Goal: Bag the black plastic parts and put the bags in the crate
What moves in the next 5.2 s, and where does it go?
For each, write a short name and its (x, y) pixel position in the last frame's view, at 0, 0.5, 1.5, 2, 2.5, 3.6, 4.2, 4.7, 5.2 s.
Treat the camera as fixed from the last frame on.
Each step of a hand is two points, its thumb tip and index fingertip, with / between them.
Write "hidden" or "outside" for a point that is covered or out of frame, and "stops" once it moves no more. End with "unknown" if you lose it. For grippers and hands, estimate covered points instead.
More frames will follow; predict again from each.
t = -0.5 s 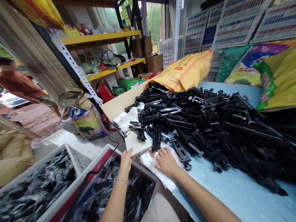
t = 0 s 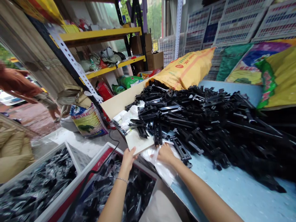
stack of clear plastic bags: (160, 163) (166, 159) stops
black plastic part: (142, 129) (142, 129) (139, 130) (147, 122) hidden (175, 101) hidden hidden hidden
black plastic part: (158, 133) (158, 133) (187, 126) (268, 115) hidden hidden hidden hidden hidden
black plastic part: hidden hidden hidden hidden hidden hidden (211, 171) (215, 178) (220, 188)
left hand: (137, 147)/(135, 147) (139, 145)/(126, 136) (141, 132)/(134, 125) (147, 126)/(138, 120) unknown
right hand: (151, 155)/(154, 148) (171, 155)/(166, 154) (187, 127)/(187, 122) (253, 122)/(258, 118) (188, 149)/(182, 139) (194, 155)/(188, 146) (221, 173)/(217, 168) (237, 194)/(230, 185) (236, 189)/(229, 200)

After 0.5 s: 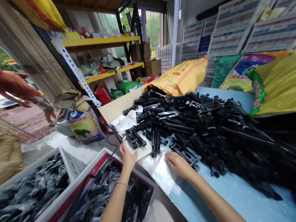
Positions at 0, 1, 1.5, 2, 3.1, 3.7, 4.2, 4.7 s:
black plastic part: (136, 138) (137, 135) (145, 127) hidden (172, 106) hidden hidden hidden
black plastic part: (155, 141) (185, 132) (259, 123) hidden hidden hidden hidden hidden
black plastic part: hidden hidden hidden hidden hidden (208, 178) (212, 185) (218, 196)
left hand: (136, 151)/(124, 141) (138, 137)/(132, 129) (145, 131)/(136, 124) unknown
right hand: (169, 160)/(164, 159) (185, 133)/(184, 128) (247, 129)/(251, 125) (185, 155)/(179, 144) (192, 160)/(186, 152) (219, 179)/(215, 174) (234, 202)/(228, 192) (233, 196)/(226, 208)

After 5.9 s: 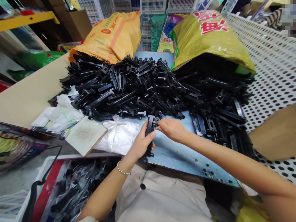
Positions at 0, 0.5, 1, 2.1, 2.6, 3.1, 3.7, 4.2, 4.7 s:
black plastic part: (149, 136) (149, 132) (150, 133) (155, 137) (154, 142) (159, 146) (157, 148) (157, 149) (155, 143)
left hand: (155, 133)/(148, 123) (154, 132)/(146, 119) (156, 138)/(147, 124) (158, 147)/(153, 128) (154, 152)/(154, 131) (155, 156)/(159, 134) (152, 158)/(158, 135) (153, 159)/(154, 139) (153, 151)/(153, 134)
right hand: (157, 130)/(160, 132) (151, 149)/(152, 157) (160, 132)/(159, 127) (165, 132)/(164, 147) (163, 143)/(169, 152) (169, 145)/(173, 159) (167, 150)/(169, 160) (166, 151)/(170, 162) (164, 139)/(163, 152)

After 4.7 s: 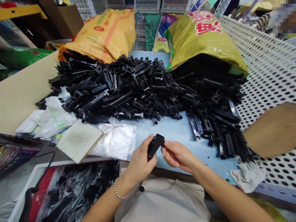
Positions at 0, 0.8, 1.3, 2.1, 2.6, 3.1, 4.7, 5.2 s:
black plastic part: (155, 147) (148, 153) (147, 150) (151, 143) (180, 147) stops
black plastic part: hidden hidden hidden hidden (144, 116) (152, 135) (145, 136) (156, 143)
left hand: (153, 154)/(152, 136) (151, 149)/(149, 135) (151, 146)/(148, 133) (154, 139)/(154, 135) (148, 123)/(144, 118) (158, 130)/(156, 125) (148, 129)/(147, 128) (157, 135)/(158, 136)
right hand: (164, 141)/(162, 155) (157, 141)/(160, 143) (155, 138)/(158, 140) (152, 121)/(153, 122) (150, 125)/(151, 116) (162, 125)/(163, 135) (156, 151)/(154, 153) (167, 116)/(165, 112)

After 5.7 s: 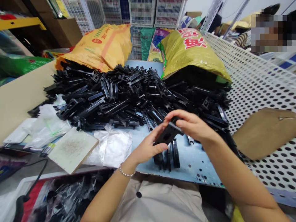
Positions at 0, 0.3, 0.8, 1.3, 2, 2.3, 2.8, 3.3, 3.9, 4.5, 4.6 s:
black plastic part: (167, 133) (154, 145) (141, 137) (143, 148) (157, 140) stops
black plastic part: hidden hidden hidden (158, 116) (145, 137) (149, 148) (142, 146) (147, 152) (148, 142) stops
black plastic part: hidden hidden hidden hidden hidden hidden (149, 119) (149, 120) (150, 144) (139, 146) (137, 144)
left hand: (167, 146)/(165, 130) (160, 142)/(159, 142) (142, 128)/(146, 129) (144, 141)/(142, 137) (146, 130)/(148, 126) (154, 136)/(154, 136) (145, 134)/(148, 136) (146, 145)/(143, 137) (148, 134)/(152, 138) (142, 135)/(144, 139) (139, 134)/(144, 139)
right hand: (177, 119)/(167, 117) (164, 130)/(164, 129) (148, 156)/(148, 151) (156, 125)/(154, 121) (154, 137)/(151, 139) (156, 130)/(155, 127) (147, 167)/(148, 160) (152, 119)/(153, 120) (159, 137)/(159, 135) (154, 143)/(154, 144) (150, 163)/(150, 156)

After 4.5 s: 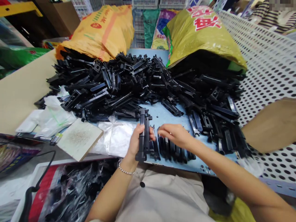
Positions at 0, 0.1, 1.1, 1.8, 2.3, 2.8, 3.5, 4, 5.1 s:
black plastic part: (155, 146) (155, 146) (155, 146) (155, 146) (155, 146) (155, 146) (154, 134) (151, 127) (136, 136)
black plastic part: (143, 135) (141, 134) (149, 140) (138, 136) (130, 131) (137, 150) hidden hidden hidden
clear plastic bag: hidden hidden hidden (124, 139) (123, 138) (129, 133) hidden hidden hidden
clear plastic bag: hidden hidden hidden hidden hidden hidden (128, 137) (127, 134) (137, 130)
left hand: (146, 125)/(148, 129) (143, 124)/(148, 129) (144, 139)/(140, 132) (125, 139)/(122, 141) (124, 141)/(121, 142) (126, 145)/(128, 130) (102, 186)/(108, 181) (132, 138)/(133, 141) (136, 156)/(142, 139)
right hand: (158, 133)/(159, 135) (154, 152)/(154, 146) (153, 157)/(151, 146) (145, 145)/(142, 144) (135, 139)/(133, 140) (150, 153)/(143, 162) (153, 125)/(147, 127) (153, 137)/(149, 133) (139, 144)/(137, 144)

